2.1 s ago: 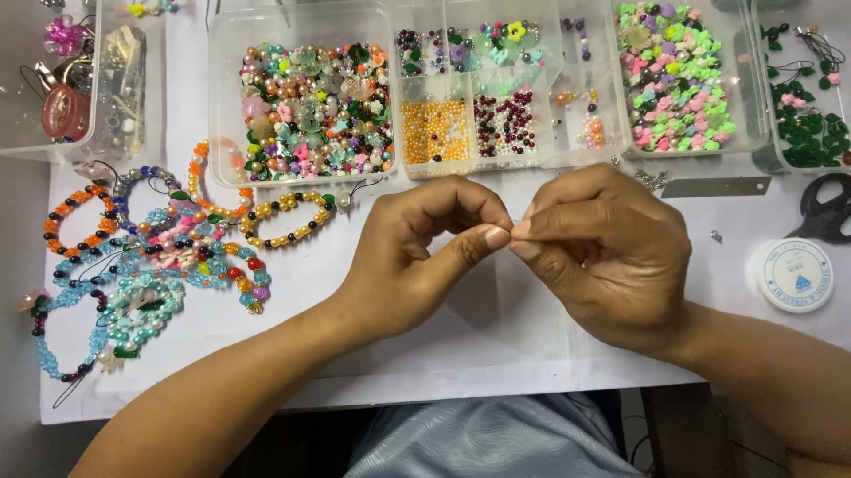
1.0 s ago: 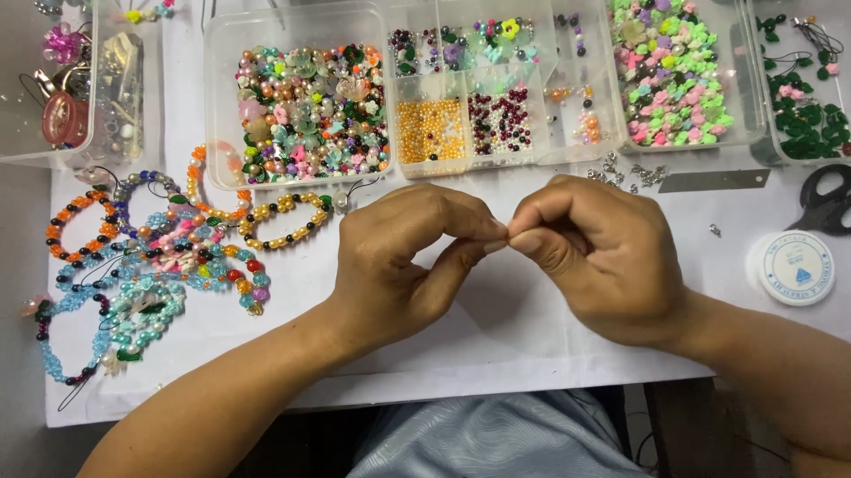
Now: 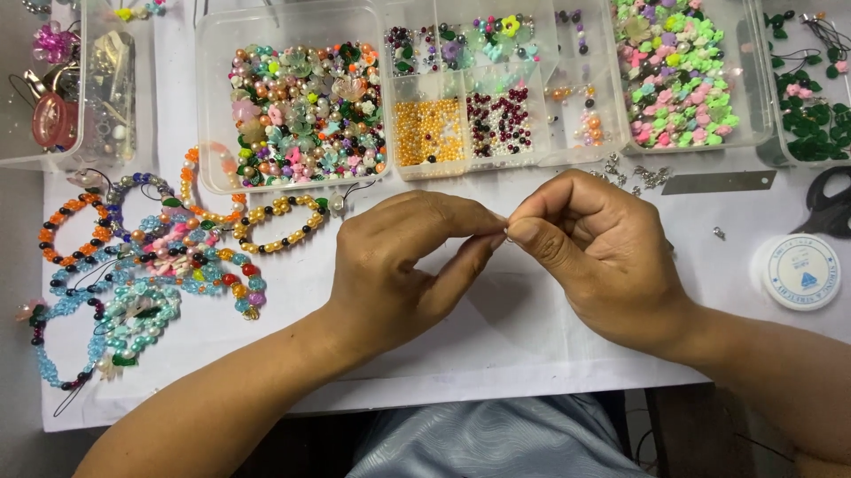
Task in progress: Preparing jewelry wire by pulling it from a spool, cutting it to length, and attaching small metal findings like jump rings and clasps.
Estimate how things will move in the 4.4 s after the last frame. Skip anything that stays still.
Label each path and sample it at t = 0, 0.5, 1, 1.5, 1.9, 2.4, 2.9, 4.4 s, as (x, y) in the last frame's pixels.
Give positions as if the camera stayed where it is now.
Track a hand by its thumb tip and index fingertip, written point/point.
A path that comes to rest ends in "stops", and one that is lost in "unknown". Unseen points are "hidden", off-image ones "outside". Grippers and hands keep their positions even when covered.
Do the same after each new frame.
silver nail clipper: hidden (647, 221) (647, 221) (647, 221) (647, 221) (647, 221) (647, 221) (567, 213)
small silver clasp: (509, 238) (511, 240) (487, 244) (456, 208) (496, 223) (497, 231) (496, 221) (497, 240)
clear beading thread: hidden hidden (489, 247) (465, 229) (490, 215) hidden hidden hidden
left hand: (496, 232)/(497, 228) (499, 232)/(494, 229) (466, 219)/(471, 225) (419, 176)/(426, 179) (468, 220)/(469, 225) (504, 248)/(496, 218) (492, 230)/(483, 190) (489, 239)/(474, 221)
right hand: (516, 228)/(519, 226) (515, 223)/(517, 228) (508, 245)/(511, 248) (502, 267)/(504, 275) (509, 231)/(511, 217) (500, 236)/(509, 223) (555, 207)/(565, 180) (595, 252)/(599, 190)

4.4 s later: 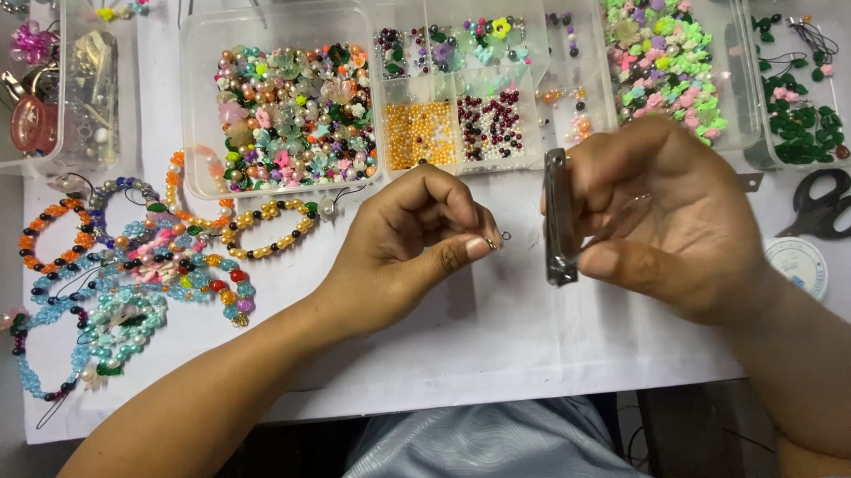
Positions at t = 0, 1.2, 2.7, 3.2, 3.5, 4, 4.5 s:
silver nail clipper: (561, 219) (529, 214) (538, 222) (542, 239) (540, 222) (542, 222) (538, 207)
small silver clasp: (491, 244) (501, 266) (496, 263) (493, 272) (491, 262) (488, 255) (488, 255)
clear beading thread: hidden (528, 313) (529, 305) (527, 309) (530, 306) (473, 301) (499, 309)
left hand: (483, 244)/(468, 226) (492, 264)/(473, 242) (489, 259)/(466, 247) (491, 269)/(467, 256) (488, 267)/(462, 250) (487, 260)/(475, 237) (486, 260)/(475, 235)
right hand: (589, 256)/(593, 195) (557, 255)/(540, 149) (547, 247)/(579, 167) (550, 261)/(597, 186) (551, 238)/(589, 169) (555, 235)/(603, 170) (563, 231)/(581, 153)

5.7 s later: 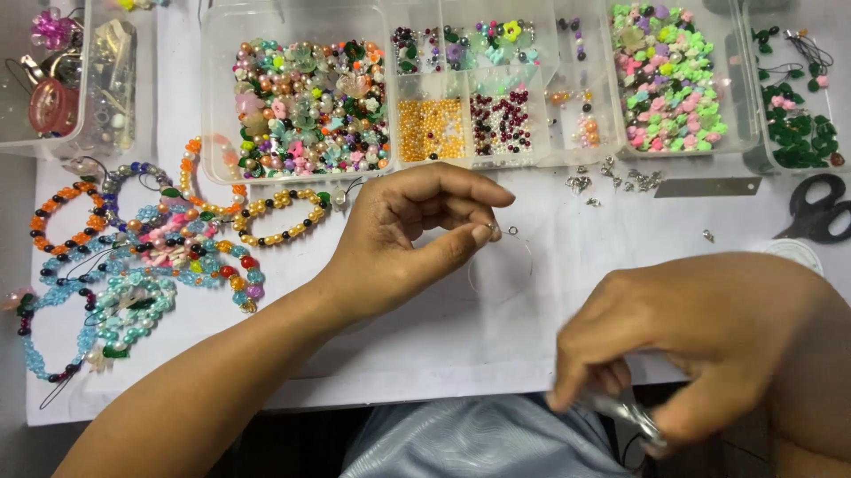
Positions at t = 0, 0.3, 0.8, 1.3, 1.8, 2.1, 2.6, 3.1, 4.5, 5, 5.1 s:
silver nail clipper: (625, 412) (614, 249) stops
small silver clasp: (493, 230) (499, 235) (507, 241) (503, 233) (486, 204) (488, 186) hidden hidden hidden hidden hidden
clear beading thread: (527, 276) (534, 263) (523, 254) (513, 246) (539, 197) (591, 145) (610, 126) (510, 187) (493, 258) (480, 241) (485, 242)
left hand: (492, 230)/(504, 199) (489, 234)/(487, 218) (496, 238)/(494, 234) (485, 225)/(490, 230) (470, 201)/(476, 198) (478, 188)/(489, 161) (424, 214)/(440, 211) (372, 259)/(375, 255) (368, 272)/(362, 273) (347, 265)/(347, 264) (351, 266)/(350, 266)
right hand: (639, 427)/(564, 397) (606, 291)/(589, 225) (494, 294)/(483, 263) (540, 245)/(535, 248) (597, 195)/(600, 182) (701, 102)/(710, 94) (780, 47)/(787, 31) (702, 97)/(722, 75) (672, 174)/(675, 164) (650, 177)/(654, 160) (642, 174)/(642, 159)

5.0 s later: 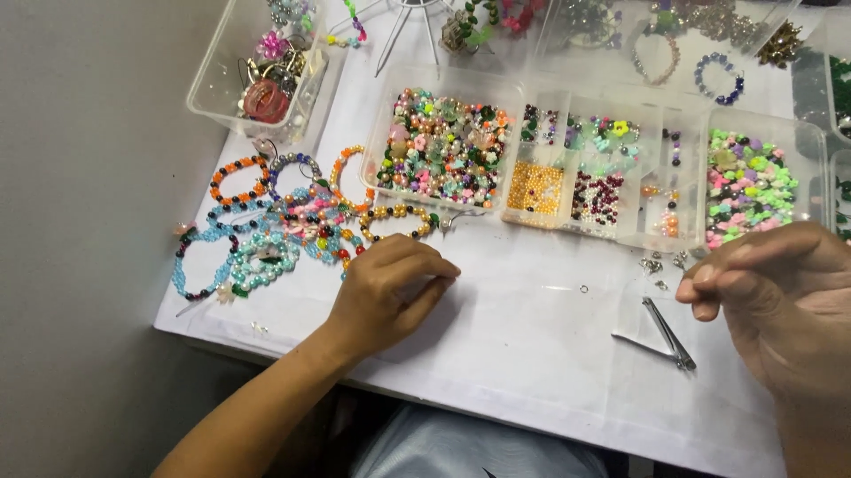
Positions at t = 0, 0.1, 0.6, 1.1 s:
left hand: (449, 276)/(451, 276) (450, 279)/(452, 278) (444, 271)/(457, 269) (463, 285)/(468, 281)
right hand: (727, 277)/(733, 263) (720, 273)/(722, 260) (693, 262)/(696, 253) (655, 278)/(664, 255)

